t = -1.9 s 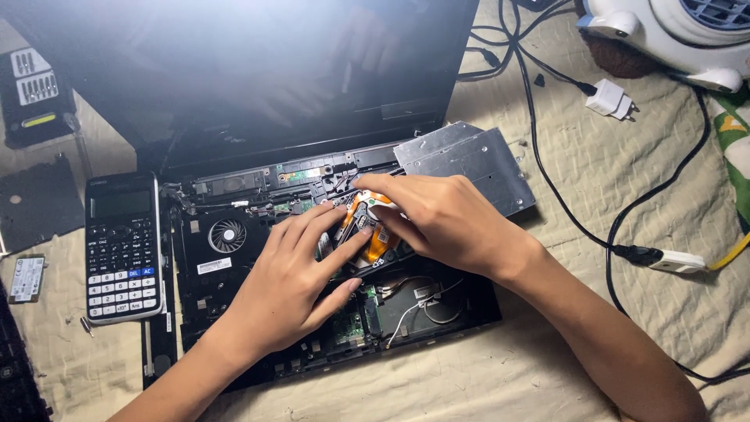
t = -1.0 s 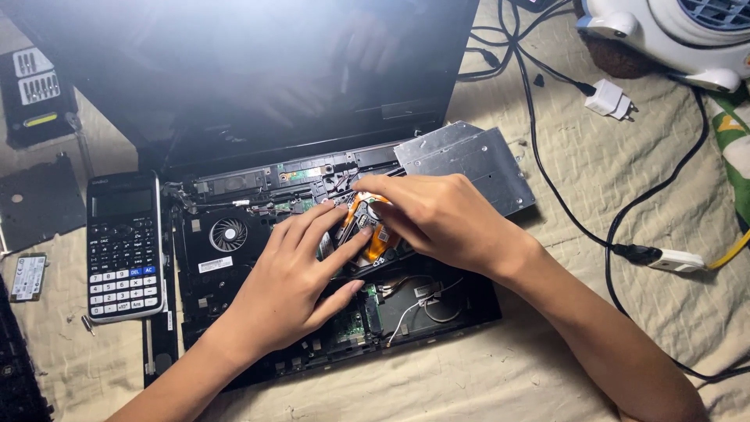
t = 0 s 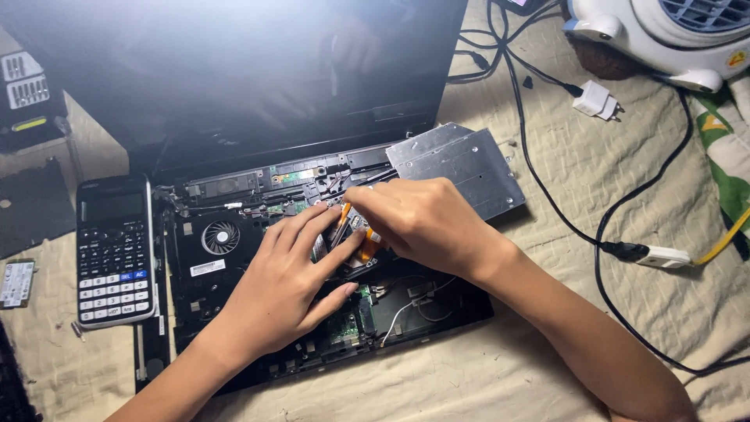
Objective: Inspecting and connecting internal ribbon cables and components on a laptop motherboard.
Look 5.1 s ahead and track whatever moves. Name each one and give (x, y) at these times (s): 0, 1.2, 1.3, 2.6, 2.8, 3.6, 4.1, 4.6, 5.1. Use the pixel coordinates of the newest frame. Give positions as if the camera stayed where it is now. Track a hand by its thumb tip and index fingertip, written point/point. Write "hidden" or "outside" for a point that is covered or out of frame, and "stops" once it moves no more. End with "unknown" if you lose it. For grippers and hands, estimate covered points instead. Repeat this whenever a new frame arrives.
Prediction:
right hand: (369, 205)/(356, 200) (385, 206)/(387, 201) (378, 205)/(392, 204) (381, 206)/(379, 194) (385, 205)/(366, 193) (390, 216)/(362, 184) (391, 214)/(366, 184) (376, 212)/(375, 193) (378, 213)/(370, 195)

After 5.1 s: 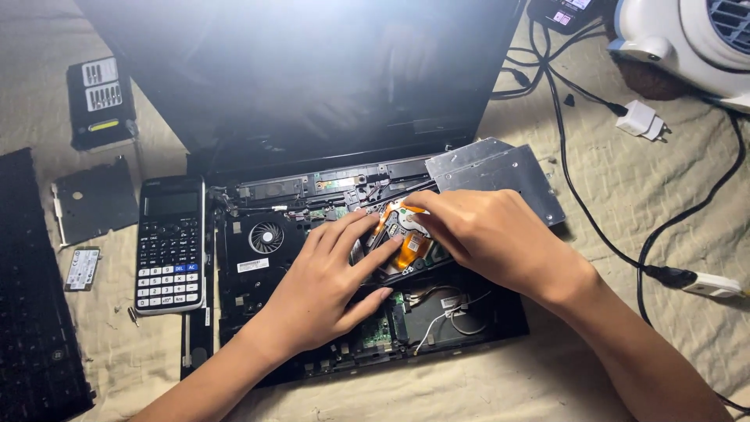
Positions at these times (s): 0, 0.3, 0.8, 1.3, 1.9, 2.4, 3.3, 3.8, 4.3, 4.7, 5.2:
optical drive mechanism with orange ribbon cable: (403, 236) (403, 235) (401, 237) (400, 238) (399, 238) (396, 237) (389, 240) (387, 242) (385, 240) stops
left hand: (390, 290)/(398, 240) (389, 290)/(399, 238) (390, 289)/(397, 239) (390, 289)/(398, 239) (386, 285)/(389, 229) (368, 258)/(375, 226) (370, 261)/(380, 224) (371, 262)/(381, 223) (370, 262)/(377, 227) (370, 262)/(378, 225) (369, 261)/(368, 227)
right hand: (419, 223)/(411, 206) (419, 223)/(407, 197) (426, 226)/(402, 199) (418, 229)/(401, 199) (431, 235)/(403, 208) (393, 204)/(382, 186) (380, 207)/(382, 198) (377, 212)/(376, 193) (376, 210)/(376, 195) (372, 211)/(371, 172) (385, 210)/(365, 177)

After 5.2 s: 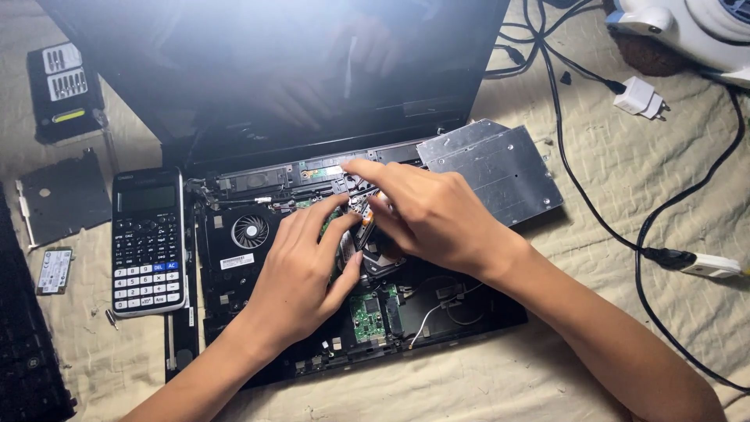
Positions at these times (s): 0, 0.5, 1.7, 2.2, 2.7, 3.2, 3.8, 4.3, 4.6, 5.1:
left hand: (358, 253)/(357, 217) (354, 246)/(346, 212) (348, 242)/(343, 200) (349, 243)/(345, 197) (354, 245)/(349, 202) (355, 246)/(348, 200) (356, 246)/(350, 203) (357, 246)/(355, 199) (356, 247)/(345, 197) (356, 247)/(352, 198)
right hand: (374, 199)/(351, 164) (374, 207)/(344, 170) (361, 209)/(345, 192) (364, 207)/(351, 193) (359, 209)/(341, 189) (355, 217)/(341, 190) (360, 211)/(346, 190) (372, 214)/(341, 173) (366, 210)/(347, 186) (363, 211)/(352, 190)

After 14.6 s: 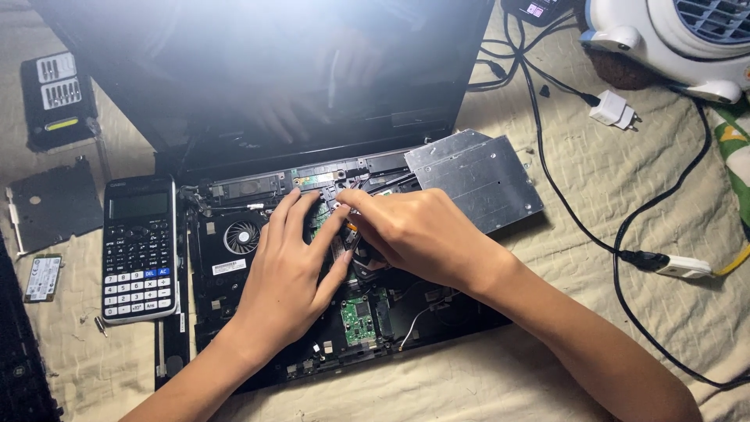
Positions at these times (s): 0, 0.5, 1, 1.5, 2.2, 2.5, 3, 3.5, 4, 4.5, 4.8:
right hand: (357, 216)/(345, 198) (357, 217)/(345, 197) (351, 219)/(345, 199) (359, 221)/(345, 202) (361, 225)/(338, 195) (358, 218)/(329, 174) (364, 219)/(330, 195) (352, 219)/(328, 194) (364, 220)/(342, 195) (370, 223)/(342, 195) (366, 230)/(338, 199)

